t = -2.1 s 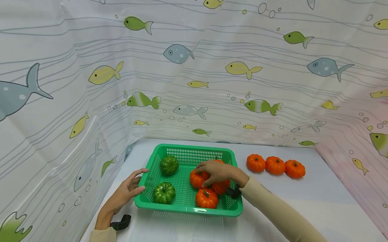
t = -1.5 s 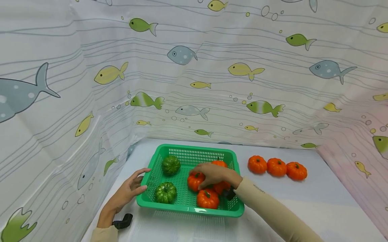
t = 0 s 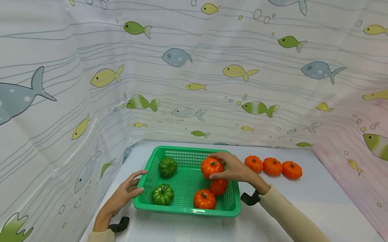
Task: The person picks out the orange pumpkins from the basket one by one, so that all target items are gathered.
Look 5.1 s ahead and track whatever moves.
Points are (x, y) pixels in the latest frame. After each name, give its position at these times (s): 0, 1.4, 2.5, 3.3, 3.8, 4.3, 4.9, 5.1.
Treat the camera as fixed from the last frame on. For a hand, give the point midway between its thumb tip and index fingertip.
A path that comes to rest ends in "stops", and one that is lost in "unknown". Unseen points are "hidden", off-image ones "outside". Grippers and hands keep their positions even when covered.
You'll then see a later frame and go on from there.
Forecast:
orange pumpkin: (212, 167) (251, 173) (261, 182) stops
right hand: (206, 167) (247, 173) (257, 181) (261, 174) (252, 165) (232, 158) (212, 160) (205, 161)

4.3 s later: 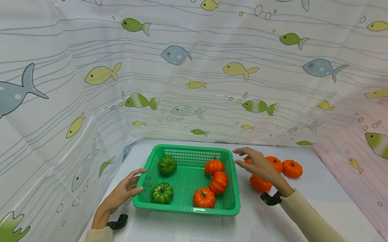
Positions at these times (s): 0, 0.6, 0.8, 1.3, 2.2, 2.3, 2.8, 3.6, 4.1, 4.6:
orange pumpkin: (215, 168) (215, 168) (215, 168) (213, 168) (207, 172) (206, 172) (205, 172) (201, 165) (206, 160) (216, 161)
right hand: (231, 157) (211, 159) (205, 160) (205, 159) (203, 169) (201, 169) (198, 169) (195, 163) (200, 162) (211, 160)

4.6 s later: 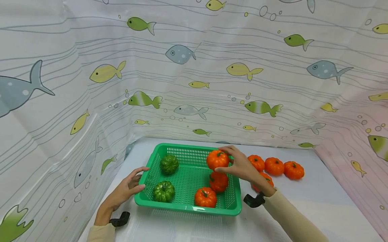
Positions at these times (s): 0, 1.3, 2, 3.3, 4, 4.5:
orange pumpkin: (218, 161) (256, 169) (280, 177) (284, 185) stops
right hand: (213, 160) (254, 168) (279, 176) (282, 184) (284, 175) (269, 162)

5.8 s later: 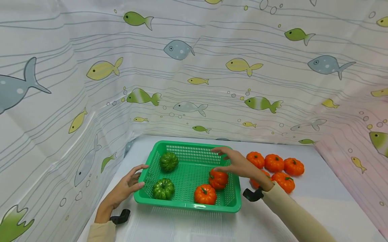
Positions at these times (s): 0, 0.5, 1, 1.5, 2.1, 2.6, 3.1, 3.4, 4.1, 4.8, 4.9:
orange pumpkin: (218, 179) (218, 179) (217, 178) (217, 178) (211, 166) (213, 162) (219, 162) (225, 163) (248, 165) (275, 170) (279, 171)
right hand: (210, 161) (206, 172) (209, 180) (208, 181) (203, 167) (206, 161) (212, 161) (219, 161) (243, 164) (272, 168) (277, 168)

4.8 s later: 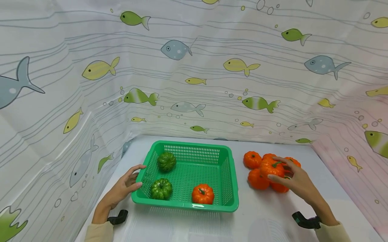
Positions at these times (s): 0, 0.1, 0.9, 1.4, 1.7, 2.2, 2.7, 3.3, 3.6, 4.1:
orange pumpkin: (272, 169) (276, 170) (299, 177) (305, 178) (308, 177) (307, 185) (302, 185) stops
right hand: (270, 167) (274, 168) (298, 174) (306, 174) (310, 173) (309, 180) (302, 179) (306, 173) (299, 163) (265, 151)

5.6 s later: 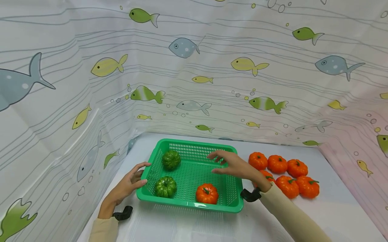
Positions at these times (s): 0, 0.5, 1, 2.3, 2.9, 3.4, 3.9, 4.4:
orange pumpkin: (207, 194) (207, 194) (207, 194) (205, 185) (206, 169) (213, 167) (229, 169) (243, 174)
right hand: (206, 166) (199, 182) (204, 193) (199, 186) (199, 168) (208, 166) (224, 168) (240, 172)

